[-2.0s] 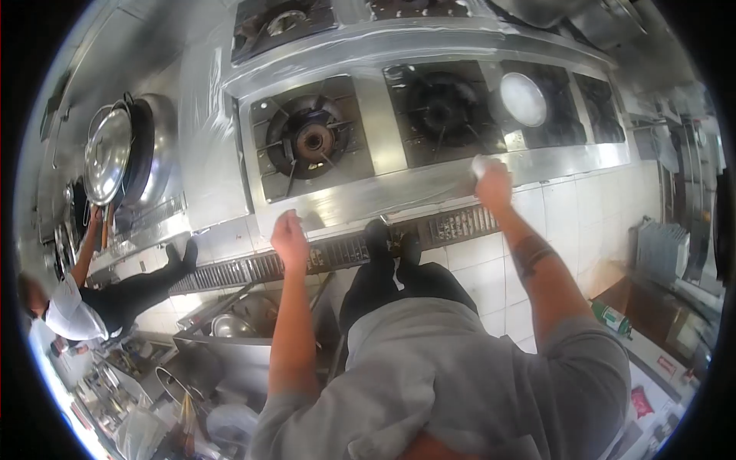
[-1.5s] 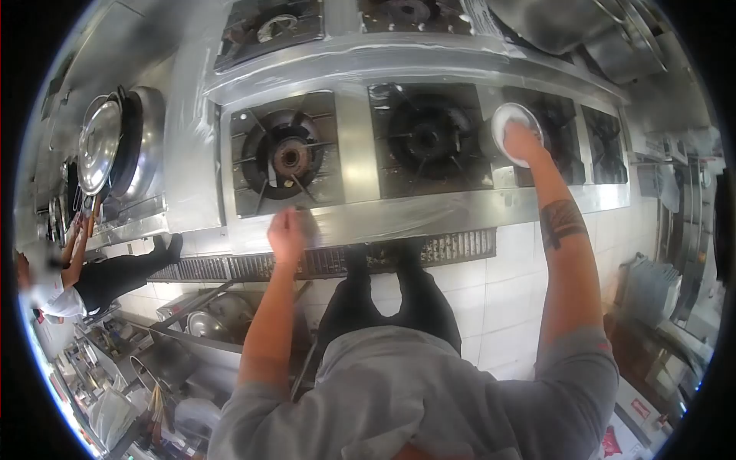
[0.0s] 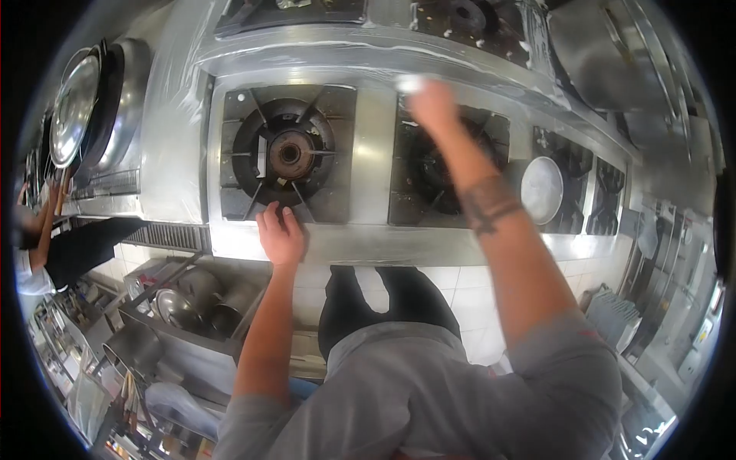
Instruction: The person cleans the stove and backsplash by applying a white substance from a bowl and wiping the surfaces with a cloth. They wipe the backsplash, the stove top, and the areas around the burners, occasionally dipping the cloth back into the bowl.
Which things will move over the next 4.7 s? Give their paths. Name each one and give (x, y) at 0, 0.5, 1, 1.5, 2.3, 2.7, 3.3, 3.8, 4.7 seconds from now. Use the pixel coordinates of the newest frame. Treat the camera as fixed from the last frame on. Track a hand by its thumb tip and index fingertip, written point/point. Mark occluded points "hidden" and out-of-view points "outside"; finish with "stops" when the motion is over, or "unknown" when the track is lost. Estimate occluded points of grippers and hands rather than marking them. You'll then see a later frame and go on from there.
soapy scouring sponge: (411, 85) (375, 168) (371, 78) (277, 76) (377, 104) (400, 251) (415, 257) (441, 258) (481, 260)
left hand: (287, 206)/(277, 200) (283, 210)/(275, 203) (277, 212)/(272, 205) (278, 211)/(275, 203) (284, 215)/(283, 207) (284, 216)/(283, 209) (293, 214)/(289, 207) (291, 215)/(287, 206) (423, 229)/(421, 217)
right hand: (419, 91)/(423, 86) (378, 179)/(368, 162) (367, 89)/(366, 79) (280, 84)/(282, 74) (372, 123)/(372, 97) (398, 257)/(400, 236) (405, 265)/(411, 245) (431, 261)/(444, 245) (468, 260)/(474, 244)

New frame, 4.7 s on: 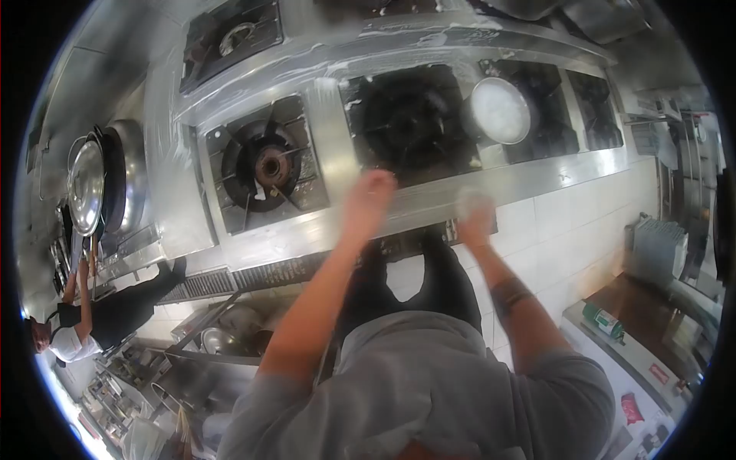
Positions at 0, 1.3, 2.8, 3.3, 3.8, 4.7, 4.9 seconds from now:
small metal pot of soapy water: (498, 112) (456, 184) (428, 227) (427, 223) stops
soapy scouring sponge: (473, 204) (505, 183) (488, 117) (476, 118) (519, 159) (488, 132) (483, 89)
left hand: (384, 181)/(382, 172) (436, 222)/(433, 215) (415, 252)/(412, 244) (413, 249)/(411, 241) (412, 249)/(412, 240) (418, 245)/(419, 243) (421, 243)/(420, 238)
right hand: (460, 208)/(459, 189) (507, 194)/(503, 171) (499, 127)/(485, 119) (488, 124)/(477, 113) (518, 183)/(510, 161) (490, 146)/(483, 134) (484, 107)/(481, 107)

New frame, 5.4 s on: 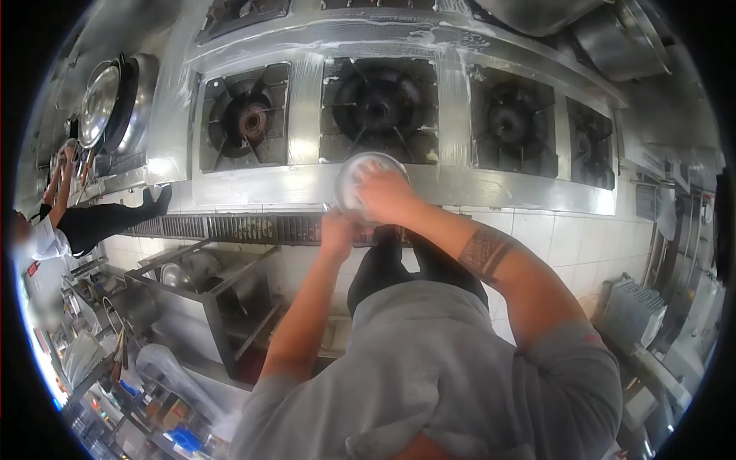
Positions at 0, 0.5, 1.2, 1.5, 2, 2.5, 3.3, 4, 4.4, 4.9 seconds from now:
small metal pot of soapy water: (371, 187) (383, 181) (464, 164) (458, 180) (458, 184) (454, 187) (444, 191) (448, 190) (445, 178) (377, 166)
soapy scouring sponge: (368, 175) (388, 171) (523, 48) (555, 60) (612, 91) (620, 95) (596, 86) (623, 100) (515, 57) (425, 31)
left hand: (356, 211)/(360, 206) (366, 205)/(371, 198) (462, 187)/(460, 183) (460, 203)/(458, 204) (458, 206)/(456, 204) (459, 209)/(456, 206) (447, 220)/(449, 213) (454, 220)/(452, 215) (445, 206)/(443, 202) (364, 185)/(371, 187)
right hand: (369, 197)/(360, 186) (392, 178)/(386, 161) (522, 55)/(521, 47) (547, 63)/(549, 56) (598, 91)/(602, 83) (608, 97)/(613, 85) (590, 89)/(595, 79) (600, 88)/(609, 85) (506, 44)/(513, 47) (429, 22)/(445, 37)

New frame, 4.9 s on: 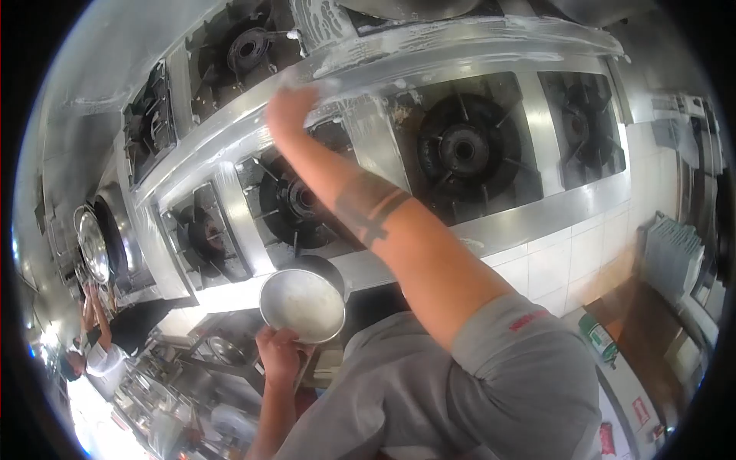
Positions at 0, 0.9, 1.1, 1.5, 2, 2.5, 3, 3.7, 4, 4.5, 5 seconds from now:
small metal pot of soapy water: (302, 302) (429, 241) (488, 224) (528, 184) (473, 231) (466, 194) (502, 92) (516, 81) (527, 78) (519, 79) (515, 83)
soapy scouring sponge: (308, 87) (610, 48) (535, 50) (570, 145) (446, 228) (505, 213) (604, 101) (620, 80) (575, 75) (556, 81) (579, 92)
left hand: (294, 331)/(301, 328) (420, 278)/(419, 264) (480, 257)/(478, 249) (521, 211)/(510, 203) (450, 265)/(451, 259) (437, 230)/(435, 224) (482, 114)/(480, 109) (500, 93)/(499, 93) (510, 89)/(511, 88) (501, 94)/(502, 90) (500, 96)/(497, 90)
right hand: (305, 75)/(340, 75) (581, 45)/(581, 44) (547, 41)/(549, 41) (582, 140)/(565, 112) (469, 225)/(463, 213) (535, 201)/(530, 187) (619, 101)/(604, 88) (626, 77)/(624, 67) (592, 64)/(575, 57) (572, 82)/(554, 69) (596, 91)/(591, 79)

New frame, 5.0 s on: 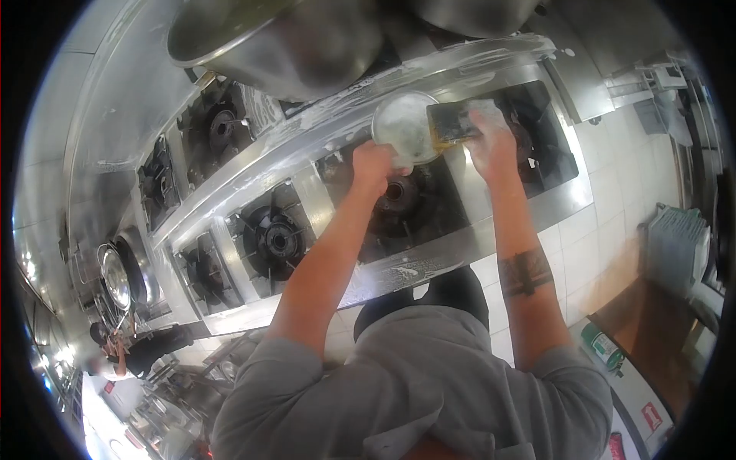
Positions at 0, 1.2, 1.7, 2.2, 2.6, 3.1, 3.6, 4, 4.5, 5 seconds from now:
small metal pot of soapy water: (408, 129) (402, 135) (324, 190) (326, 212) (345, 194) (353, 192) (335, 200) (352, 193) (357, 200) (367, 193)
soapy scouring sponge: (458, 121) (488, 65) (465, 75) (493, 66) (512, 60) (472, 73) (477, 70) (507, 62) (498, 55) (444, 84)
left hand: (392, 145)/(394, 139) (388, 150)/(385, 142) (315, 215)/(311, 197) (314, 238)/(308, 211) (334, 216)/(331, 195) (340, 215)/(335, 191) (320, 228)/(316, 200) (339, 218)/(337, 195) (347, 226)/(341, 202) (357, 216)/(353, 194)
right hand: (476, 113)/(473, 102) (476, 61)/(484, 63) (464, 57)/(478, 60) (479, 49)/(502, 63) (466, 47)/(487, 64) (466, 50)/(487, 64) (462, 48)/(487, 64) (477, 41)/(501, 59) (475, 41)/(481, 55) (446, 54)/(470, 68)

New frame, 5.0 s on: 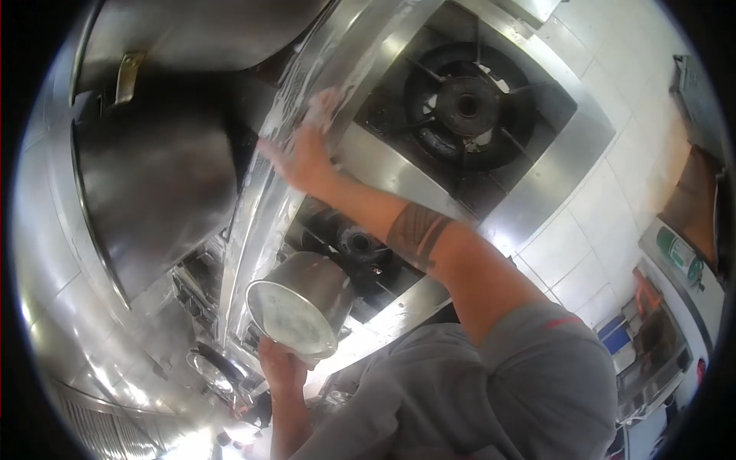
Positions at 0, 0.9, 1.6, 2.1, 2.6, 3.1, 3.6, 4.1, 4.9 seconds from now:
small metal pot of soapy water: (299, 308) (310, 306) (306, 306) (307, 307) (312, 303) (310, 304) (311, 299) (309, 311) (302, 323)
soapy scouring sponge: (311, 124) (343, 29) (322, 96) (379, 9) (371, 12) (320, 105) (363, 20) hidden hidden
left hand: (294, 343)/(289, 316) (304, 342)/(297, 313) (297, 341)/(293, 314) (300, 337)/(299, 319) (303, 337)/(301, 311) (302, 343)/(298, 314) (303, 331)/(301, 308) (299, 344)/(297, 319) (296, 356)/(291, 328)
right hand: (279, 95)/(334, 68) (284, 36)/(350, 11) (310, 72)/(337, 47) (341, 10)/(377, 8) (328, 19)/(371, 9) (295, 85)/(351, 53) (314, 18)/(366, 8) outside (326, 23)/(354, 15)

